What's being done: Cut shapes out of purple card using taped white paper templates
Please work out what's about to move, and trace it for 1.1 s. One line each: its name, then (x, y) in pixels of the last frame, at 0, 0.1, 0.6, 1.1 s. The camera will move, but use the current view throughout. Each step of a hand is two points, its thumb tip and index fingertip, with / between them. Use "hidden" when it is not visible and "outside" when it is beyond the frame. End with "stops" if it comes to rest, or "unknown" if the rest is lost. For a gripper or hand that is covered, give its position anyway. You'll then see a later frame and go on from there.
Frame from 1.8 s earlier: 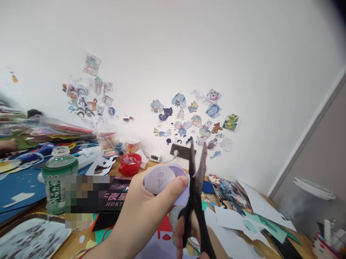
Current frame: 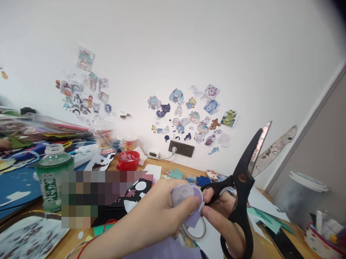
black-handled scissors: (242, 179) (244, 178) (246, 179) (269, 184)
small purple card piece with white template: (188, 201) (188, 201) (187, 197) (194, 194)
left hand: (199, 196)/(194, 212) (199, 195)/(194, 211) (199, 204)/(190, 208) (207, 210)/(199, 185)
right hand: (205, 206)/(205, 202) (204, 205)/(205, 202) (206, 203)/(206, 199) (213, 194)/(219, 194)

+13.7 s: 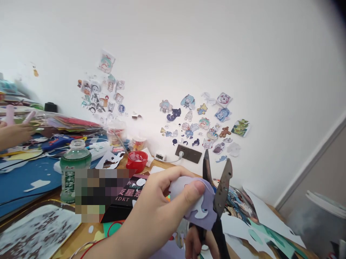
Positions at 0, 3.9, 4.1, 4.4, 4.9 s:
small purple card piece with white template: (196, 203) (187, 213) (185, 210) (176, 194) (203, 227)
left hand: (204, 183)/(206, 195) (199, 190)/(194, 206) (197, 185)/(192, 199) (186, 168)/(182, 181) (218, 204)/(214, 216)

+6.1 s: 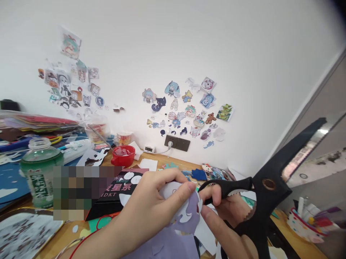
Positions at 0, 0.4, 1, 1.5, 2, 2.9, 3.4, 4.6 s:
black-handled scissors: (269, 186) (266, 190) (263, 188) (266, 187) (280, 190) (257, 180) (263, 177) (216, 173)
small purple card piece with white template: (184, 209) (185, 210) (185, 211) (185, 209) (185, 213) (187, 207) (193, 208) (187, 208)
left hand: (194, 183)/(189, 198) (194, 182)/(188, 198) (194, 189)/(188, 202) (193, 186)/(191, 200) (194, 189)/(188, 205) (196, 183)/(191, 197) (200, 195)/(194, 207) (188, 193)/(184, 206)
right hand: (199, 201)/(216, 206) (196, 207)/(213, 212) (201, 207)/(212, 209) (203, 202)/(216, 208) (206, 199)/(220, 205) (206, 196)/(217, 200) (209, 189)/(220, 193) (195, 203)/(202, 199)

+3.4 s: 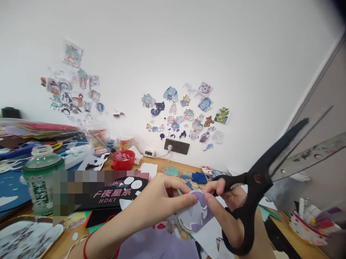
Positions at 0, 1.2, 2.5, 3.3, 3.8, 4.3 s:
black-handled scissors: (257, 178) (215, 176) (200, 214) (191, 218) (185, 218) (185, 218)
small purple card piece with white template: (192, 211) (187, 212) outside (164, 249) (162, 251) (165, 253)
large purple card sheet: (159, 245) (159, 245) (159, 245) (213, 245) (209, 247) (209, 247)
left hand: (199, 197)/(193, 210) (188, 196)/(184, 210) outside (170, 244)/(168, 247) (168, 243)/(163, 243) (170, 245)/(164, 241)
right hand: (208, 192)/(219, 195) (195, 206)/(202, 202) (177, 250)/(184, 250) (201, 238)/(205, 226) outside/(171, 237) (170, 258)/(175, 245)

